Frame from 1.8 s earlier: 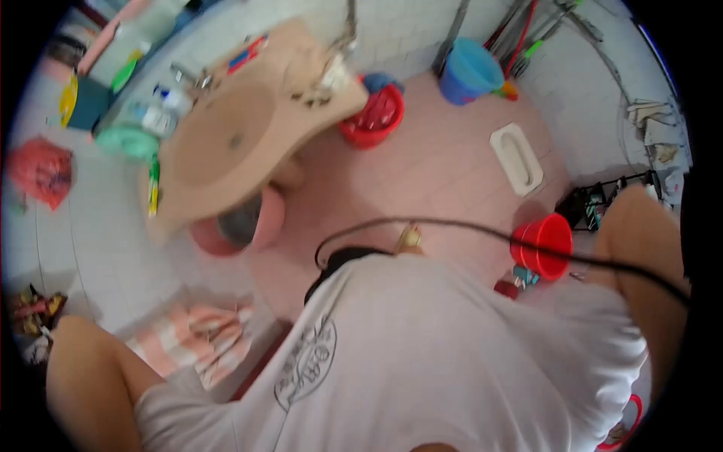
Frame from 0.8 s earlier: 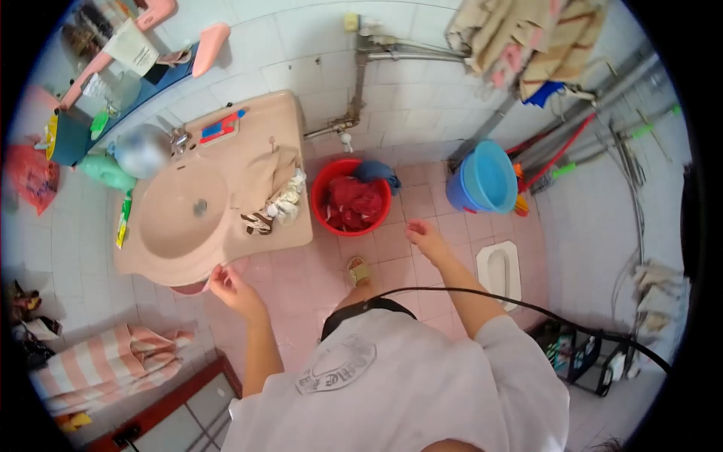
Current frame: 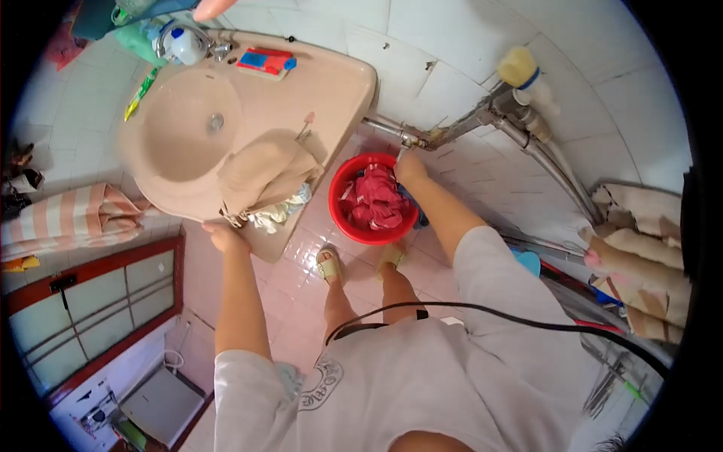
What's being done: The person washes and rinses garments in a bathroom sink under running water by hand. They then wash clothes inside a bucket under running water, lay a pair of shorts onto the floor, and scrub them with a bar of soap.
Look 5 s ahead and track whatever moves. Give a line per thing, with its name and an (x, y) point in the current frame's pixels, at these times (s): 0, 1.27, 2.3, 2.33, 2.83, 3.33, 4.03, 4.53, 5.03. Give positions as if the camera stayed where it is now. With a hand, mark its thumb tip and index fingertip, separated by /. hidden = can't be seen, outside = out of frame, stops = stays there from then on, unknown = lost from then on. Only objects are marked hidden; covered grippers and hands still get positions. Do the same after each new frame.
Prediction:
white tap handle: (406, 151) (405, 167) stops
right hand: (392, 164)/(403, 163) (427, 210)/(443, 198) (425, 326)/(430, 323) (425, 326)/(430, 323) outside unknown

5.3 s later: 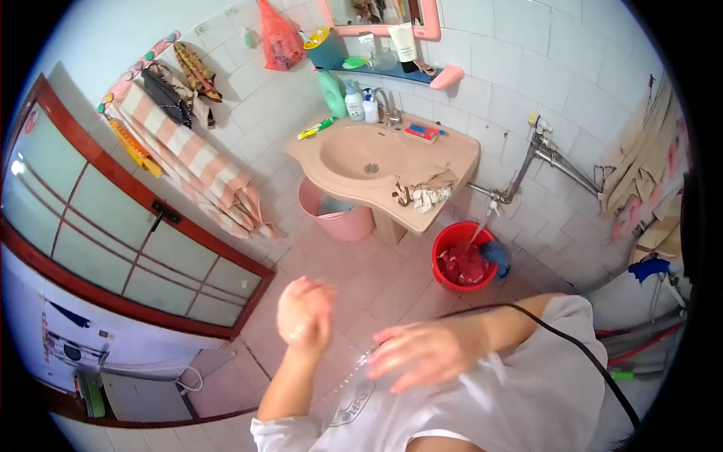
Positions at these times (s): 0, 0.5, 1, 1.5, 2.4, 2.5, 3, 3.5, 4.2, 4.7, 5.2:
white soap dish with green and yellow soap: (355, 62) (355, 62) (355, 62) (355, 62) (355, 62) (355, 62) (355, 63) (348, 65) (349, 66) (343, 69) (329, 90)
left hand: (329, 296)/(328, 293) (328, 210)/(331, 213) (324, 142)/(327, 142) (322, 108)/(327, 111) (336, 115)/(339, 117) (339, 115)/(342, 117) (350, 68)/(351, 72) (345, 73)/(346, 74) (345, 73)/(348, 75) (337, 78)/(341, 79) (319, 103)/(323, 103)
right hand: (420, 385)/(394, 387) (417, 261)/(420, 269) (452, 190)/(460, 196) (289, 59)/(279, 66) (241, 51)/(247, 61) (244, 59)/(252, 70) (375, 155)/(375, 151) (273, 42)/(280, 54) (289, 28)/(288, 49) (406, 127)/(409, 122) (427, 133)/(428, 128)

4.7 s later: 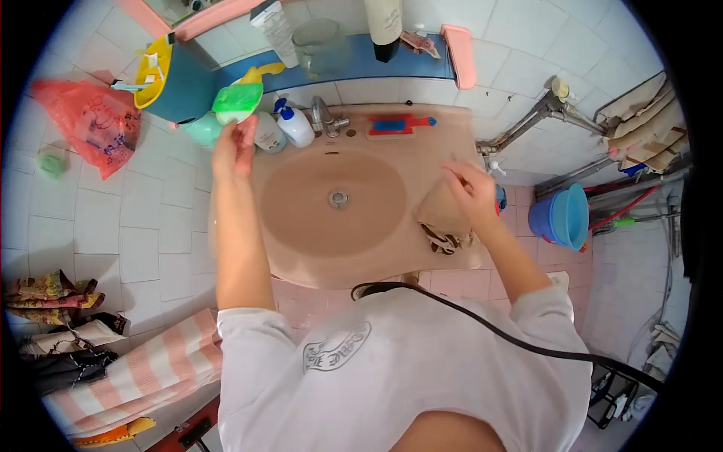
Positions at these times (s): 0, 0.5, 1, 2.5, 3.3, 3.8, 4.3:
white soap dish with green and yellow soap: (237, 101) (250, 166) (254, 179) (311, 279) (462, 356) (507, 376) (502, 398)
red scrub brush with white bristles: (391, 128) (391, 128) (396, 133) (402, 108) (544, 355) (560, 337) (558, 340)
blue brush with red handle: (403, 123) (392, 127) (403, 127) (419, 138) stops
left hand: (232, 121)/(239, 118) (245, 196)/(248, 188) (251, 207)/(255, 200) (309, 305)/(307, 297) (441, 371)/(441, 363) (486, 389)/(487, 382) (485, 409)/(483, 400)
right hand: (450, 179)/(449, 168) (402, 126)/(399, 117) (415, 133)/(413, 117) (413, 119)/(412, 100) (541, 372)/(546, 350) (562, 356)/(558, 343) (563, 355)/(558, 337)

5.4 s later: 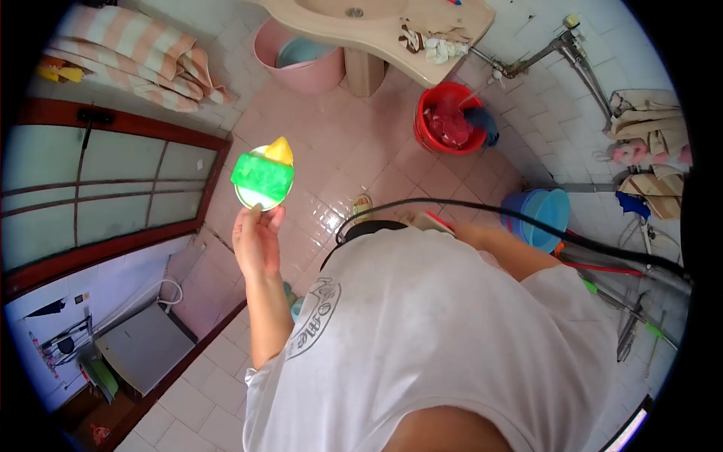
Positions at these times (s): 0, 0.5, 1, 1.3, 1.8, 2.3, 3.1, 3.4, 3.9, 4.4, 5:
white soap dish with green and yellow soap: (263, 175) (274, 151) (248, 191) (243, 212) (374, 132) (447, 154) (464, 170) (471, 170) (476, 176) (463, 193) (476, 194)
red scrub brush with white bristles: (434, 223) (437, 214) (370, 214) (327, 237) (417, 207) (462, 233) (447, 205) (468, 189) (480, 181) stops
left hand: (256, 207)/(259, 198) (264, 178)/(268, 172) (238, 216)/(241, 212) (233, 236)/(235, 232) (360, 140)/(365, 135) (438, 158)/(440, 156) (455, 168)/(456, 170) (461, 169)/(462, 170) (466, 175)/(467, 176) (457, 159)/(458, 154) (460, 154)/(462, 141)
right hand: (442, 247)/(441, 232) (442, 231)/(451, 217) (379, 216)/(372, 202) (347, 231)/(332, 222) (431, 232)/(428, 204) (467, 230)/(469, 231) (453, 202)/(454, 204) (470, 188)/(471, 188) (475, 185)/(473, 183) (462, 199)/(461, 198) (482, 198)/(479, 198)

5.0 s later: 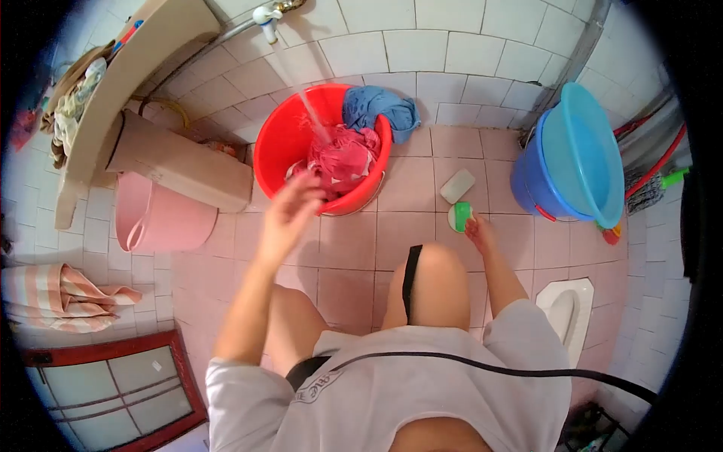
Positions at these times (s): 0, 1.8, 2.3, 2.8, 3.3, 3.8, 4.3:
blue garment: (380, 111) (380, 111) (380, 111) (380, 111) (333, 111) (346, 150) (336, 151)
pinkish-red garment: (340, 159) (340, 159) (327, 164) (311, 160) stops
right hand: (474, 212)/(471, 216) (321, 210)/(332, 197) (334, 174)/(340, 155) (351, 157)/(347, 139) (355, 113)/(357, 108) (344, 188)/(337, 177) (336, 173)/(332, 166)

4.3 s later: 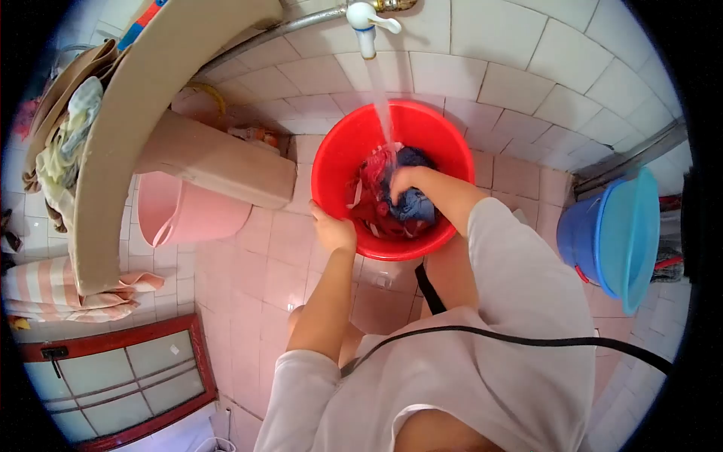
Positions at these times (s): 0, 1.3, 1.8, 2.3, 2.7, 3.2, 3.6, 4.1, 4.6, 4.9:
blue garment: (411, 190) (388, 230) stops
pinkish-red garment: (375, 194) (369, 196) (371, 188) (356, 245) stops
left hand: (339, 215)/(312, 199) (344, 208)/(313, 200) (352, 209)/(314, 201) (349, 208)/(307, 202) (365, 207)/(337, 188) (349, 203)/(347, 203) (346, 209)/(343, 195) (346, 198)/(341, 192) (344, 207)/(342, 196) (344, 208)/(343, 198)
right hand: (397, 196)/(392, 185) (362, 208)/(355, 191) (379, 215)/(365, 204) (383, 143)/(381, 141) (359, 162)/(354, 165) (345, 199)/(354, 209) (393, 138)/(383, 136) (388, 135)/(379, 129) (389, 135)/(381, 133) (396, 140)/(384, 138)

